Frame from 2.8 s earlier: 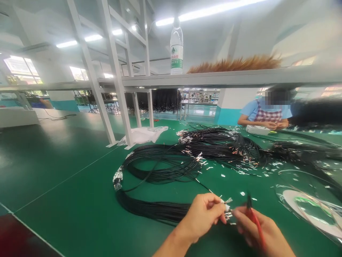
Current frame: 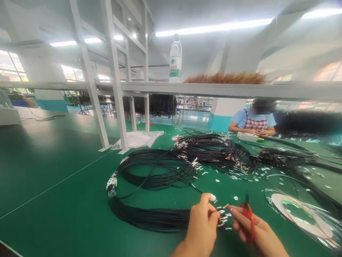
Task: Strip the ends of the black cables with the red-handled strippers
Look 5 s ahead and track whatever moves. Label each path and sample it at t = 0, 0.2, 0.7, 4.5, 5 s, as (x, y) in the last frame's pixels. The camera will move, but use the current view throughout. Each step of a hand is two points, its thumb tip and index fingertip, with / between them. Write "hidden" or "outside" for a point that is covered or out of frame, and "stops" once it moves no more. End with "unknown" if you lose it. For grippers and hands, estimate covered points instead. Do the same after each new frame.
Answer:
red-handled strippers: (249, 216) (230, 212) (224, 217) hidden hidden
bundle of black cables: (151, 218) (148, 219) (146, 219) (173, 226) (169, 225)
left hand: (215, 215)/(217, 202) (212, 211)/(214, 203) (219, 213)/(215, 198) (184, 147)/(186, 140) (112, 214)/(119, 214)
right hand: (231, 207)/(230, 214) (215, 204)/(213, 211) (209, 215)/(214, 230) unknown

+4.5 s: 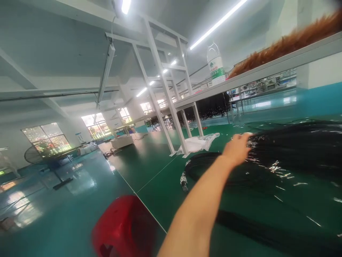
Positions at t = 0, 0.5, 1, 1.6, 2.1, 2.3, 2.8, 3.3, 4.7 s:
bundle of black cables: (251, 228) (247, 227) (243, 219) (225, 210) (225, 210) (221, 209) (220, 210) (222, 210) (219, 212)
left hand: (247, 145)/(249, 136) (189, 199)/(194, 201) (191, 197)/(197, 199) (341, 240)/outside outside outside outside outside (335, 224)/outside

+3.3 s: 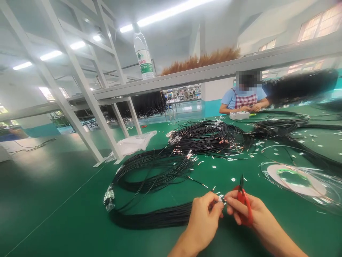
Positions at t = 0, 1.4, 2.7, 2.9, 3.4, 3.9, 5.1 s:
red-handled strippers: (243, 199) (230, 214) (233, 217) (245, 200) (242, 201) (243, 199) (237, 203)
bundle of black cables: (152, 218) (150, 222) (145, 221) (147, 219) (150, 220) (153, 218) (153, 222)
left hand: (223, 202)/(227, 211) (212, 193)/(216, 196) (213, 194)/(211, 203) (217, 192)/(215, 197) (225, 202)/(226, 211) (216, 200)/(222, 207) (218, 206)/(216, 194)
right hand: (227, 194)/(225, 201) (218, 210)/(222, 227) (218, 213)/(228, 226) (226, 197)/(228, 205) (223, 199)/(226, 204) (228, 190)/(226, 203) (218, 199)/(220, 205)

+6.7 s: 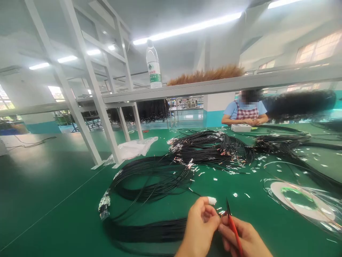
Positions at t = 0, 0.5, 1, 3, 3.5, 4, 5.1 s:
red-handled strippers: (232, 224) (241, 230) (248, 236) hidden hidden hidden (251, 215)
bundle of black cables: (144, 232) (144, 232) (143, 232) (167, 243) (180, 237) (168, 232) (151, 230)
left hand: (219, 219)/(216, 205) (218, 221)/(215, 204) (220, 221)/(217, 206) (117, 235)/(125, 233) (132, 245)/(139, 247) (135, 223)/(147, 211) (227, 215)/(232, 232)

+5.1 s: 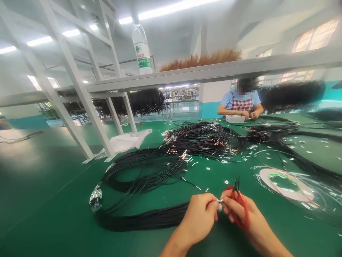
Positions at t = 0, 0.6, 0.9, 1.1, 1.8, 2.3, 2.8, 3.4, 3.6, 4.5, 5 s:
red-handled strippers: (239, 201) (242, 200) (234, 202) (233, 200) (234, 199) (224, 213) (224, 216) (224, 214) (225, 216) (237, 199) (238, 204)
bundle of black cables: (142, 221) (141, 223) (143, 222) (143, 222) (142, 219) (139, 224) (138, 225) (138, 224) (136, 226) (139, 221) (144, 222)
left hand: (216, 202)/(220, 218) (213, 203)/(216, 211) (211, 205)/(217, 210) (210, 203)/(216, 208) (211, 199)/(215, 205) (203, 192)/(208, 196) (205, 195)/(210, 197) (204, 194)/(211, 199) (207, 193)/(211, 201) (213, 198)/(218, 205) (214, 204)/(220, 212)
right hand: (222, 196)/(224, 205) (225, 190)/(223, 198) (216, 197)/(219, 205) (217, 196)/(216, 199) (216, 194)/(219, 202) (209, 208)/(216, 227) (207, 213)/(218, 230) (209, 213)/(219, 231) (209, 213)/(220, 230) (220, 196)/(220, 197) (221, 198)/(220, 200)

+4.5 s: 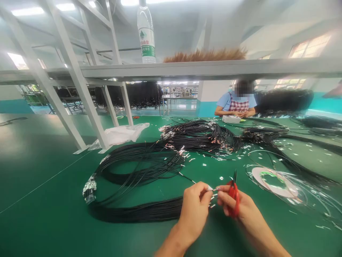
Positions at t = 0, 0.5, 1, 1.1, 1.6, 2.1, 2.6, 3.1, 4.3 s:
red-handled strippers: (234, 193) (234, 199) (234, 199) (234, 199) (234, 197) (237, 198) (233, 191) (228, 199) (226, 201)
left hand: (211, 192)/(215, 199) (211, 198)/(216, 206) (210, 197)/(216, 206) (211, 197)/(216, 206) (211, 196)/(215, 209) (211, 194)/(214, 202) (208, 192)/(212, 205) (211, 194)/(208, 186) (208, 197)/(204, 186)
right hand: (218, 191)/(216, 192) (219, 193)/(217, 195) (218, 193)/(217, 197) (219, 193)/(218, 197) (219, 193)/(219, 197) (226, 186)/(218, 193) (224, 192)/(226, 196) (214, 191)/(211, 197) (211, 192)/(209, 200)

